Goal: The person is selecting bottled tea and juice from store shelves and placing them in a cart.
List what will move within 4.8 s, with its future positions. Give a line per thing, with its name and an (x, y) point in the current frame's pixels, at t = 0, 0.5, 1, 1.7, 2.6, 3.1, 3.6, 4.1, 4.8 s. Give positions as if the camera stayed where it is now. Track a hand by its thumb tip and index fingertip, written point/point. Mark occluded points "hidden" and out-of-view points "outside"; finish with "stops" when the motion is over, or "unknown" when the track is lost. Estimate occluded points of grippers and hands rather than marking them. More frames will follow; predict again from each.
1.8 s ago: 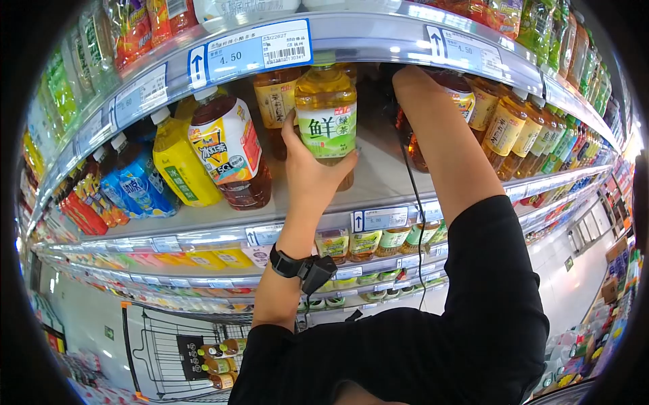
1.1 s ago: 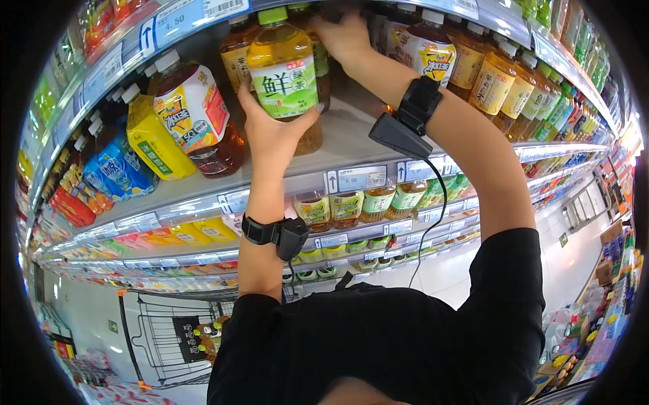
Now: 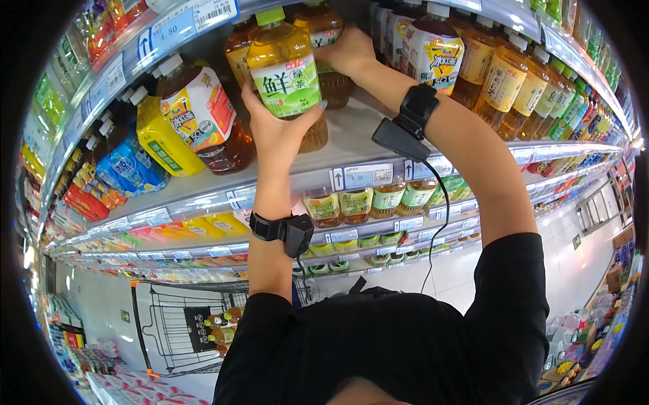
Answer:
green tea bottle with green cap: (287, 79) (289, 76) (325, 70) stops
iced black tea bottle with white cap: (205, 114) (205, 114) (205, 114) (205, 114) (200, 116) (205, 108) (271, 176) (412, 137) (394, 81)
left hand: (319, 104)/(255, 73) (320, 108)/(274, 86) (334, 128)/(294, 86) (326, 129)/(305, 102) (238, 155)/(176, 153) (236, 153)/(201, 148) (273, 152)/(219, 160) (426, 157)/(394, 112) (411, 132)/(365, 97)
right hand: (302, 57)/(337, 41) (327, 97)/(343, 54) (337, 112)/(361, 69) (332, 117)/(360, 78) (233, 155)/(241, 104) (222, 158)/(237, 114) (266, 189)/(274, 107) (424, 166)/(442, 104) (408, 137)/(418, 84)

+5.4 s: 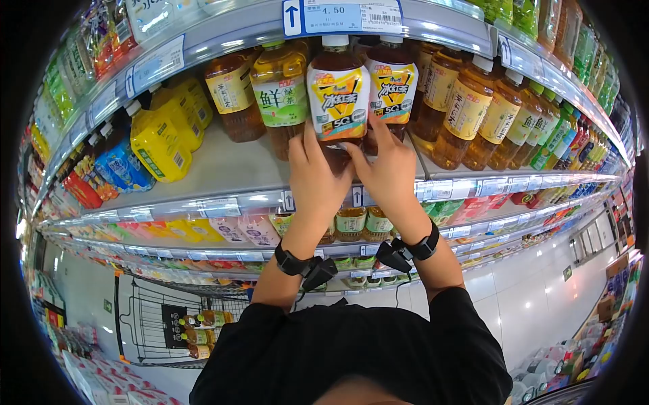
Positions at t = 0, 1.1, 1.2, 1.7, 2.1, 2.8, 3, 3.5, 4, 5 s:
iced black tea bottle with white cap: (338, 101) (338, 95) (339, 94) (338, 94) (335, 88) (341, 83) (351, 93) (357, 94) (349, 105) hidden
left hand: (352, 159)/(308, 122) (356, 154)/(308, 109) (353, 153)/(308, 108) (388, 190)/(356, 139) (386, 182)/(355, 129) (352, 112)/(334, 60) (352, 107)/(347, 48) (350, 80)/(351, 48) (346, 68)/(346, 44) (346, 60)/(341, 36)
right hand: (344, 149)/(371, 113) (371, 136)/(409, 101) (373, 137)/(411, 102) (372, 144)/(411, 101) stops

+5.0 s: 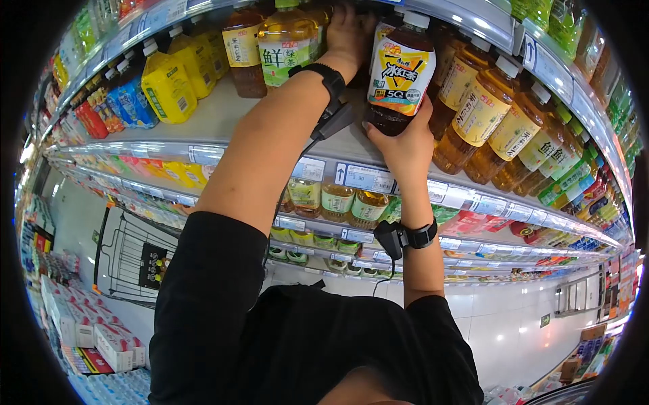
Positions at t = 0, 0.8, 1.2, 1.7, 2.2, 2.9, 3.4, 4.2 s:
iced black tea bottle with white cap: (401, 75) (403, 76) (400, 77) (348, 67) (349, 53) stops
iced black tea bottle with white cap: hidden (366, 54) (366, 54) (366, 54) (366, 54) (366, 54) (381, 62) (389, 63)
left hand: (368, 38)/(369, 14) (365, 55)/(369, 23) (346, 133)/(346, 83) (322, 143)/(310, 84) (339, 134)/(331, 90) (348, 125)/(340, 88) (373, 118)/(361, 73) (374, 141)/(376, 99)
right hand: (371, 126)/(424, 92) (368, 126)/(422, 92) (374, 123)/(408, 91) (342, 117)/(374, 106) (350, 93)/(372, 88) (344, 101)/(344, 79) (386, 69)/(426, 62) (392, 109)/(416, 79)

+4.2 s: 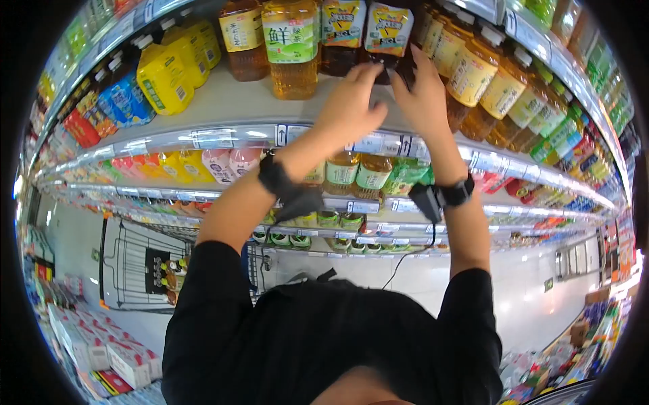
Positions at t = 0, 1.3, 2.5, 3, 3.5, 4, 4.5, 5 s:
green tea bottle with green cap: hidden (172, 289) (172, 259) (173, 260) (136, 294) (135, 360) (149, 350) (163, 332)
left hand: (381, 106)/(379, 68) (222, 366)/(221, 363) (184, 283)/(184, 284) (181, 282)/(181, 271) (162, 306)/(157, 278) (143, 375)/(147, 358) (154, 358)/(154, 337) (161, 331)/(167, 314)
right hand: (393, 77)/(413, 50) (214, 348)/(215, 345) (173, 265)/(174, 260) (174, 267)/(178, 262) (129, 301)/(125, 290) (157, 380)/(163, 373) (151, 361)/(167, 348) (173, 365)/(180, 327)

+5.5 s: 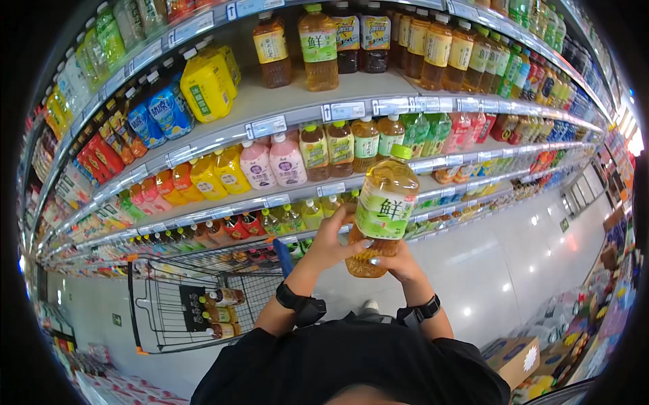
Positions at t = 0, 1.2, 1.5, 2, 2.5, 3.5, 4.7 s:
green tea bottle with green cap: (382, 213) (358, 70) (343, 57) (351, 48) (349, 48) (389, 70) (367, 45)
left hand: (368, 244)/(361, 207) (335, 98)/(312, 65) (333, 91)/(308, 67) (336, 84)/(310, 65) (340, 87)/(312, 74) (333, 85)/(309, 59) (340, 63)/(297, 40)
right hand: (372, 261)/(368, 225) (343, 97)/(351, 67) (327, 87)/(336, 51) (343, 84)/(347, 50) (348, 79)/(351, 51) (369, 88)/(377, 67) (358, 72)/(371, 55)

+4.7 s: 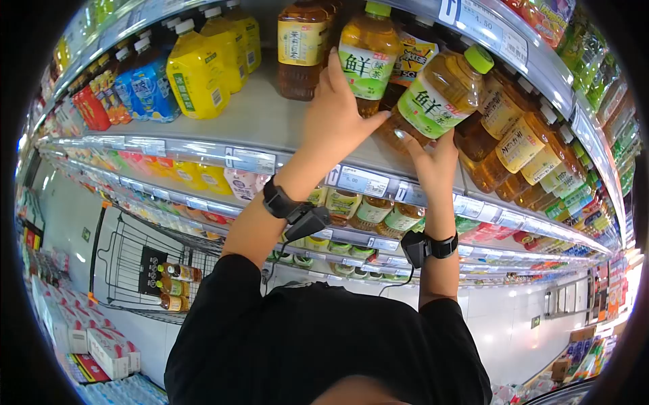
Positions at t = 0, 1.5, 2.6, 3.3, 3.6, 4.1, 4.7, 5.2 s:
green tea bottle with green cap: (436, 99) (422, 93) stops
amber tea bottle with cream-yellow label: (301, 48) (302, 48) (302, 49) (300, 46) (290, 46) (280, 46) stops
left hand: (383, 112)/(334, 52) (331, 2)/outside outside outside outside outside outside (292, 62)/(250, 46)

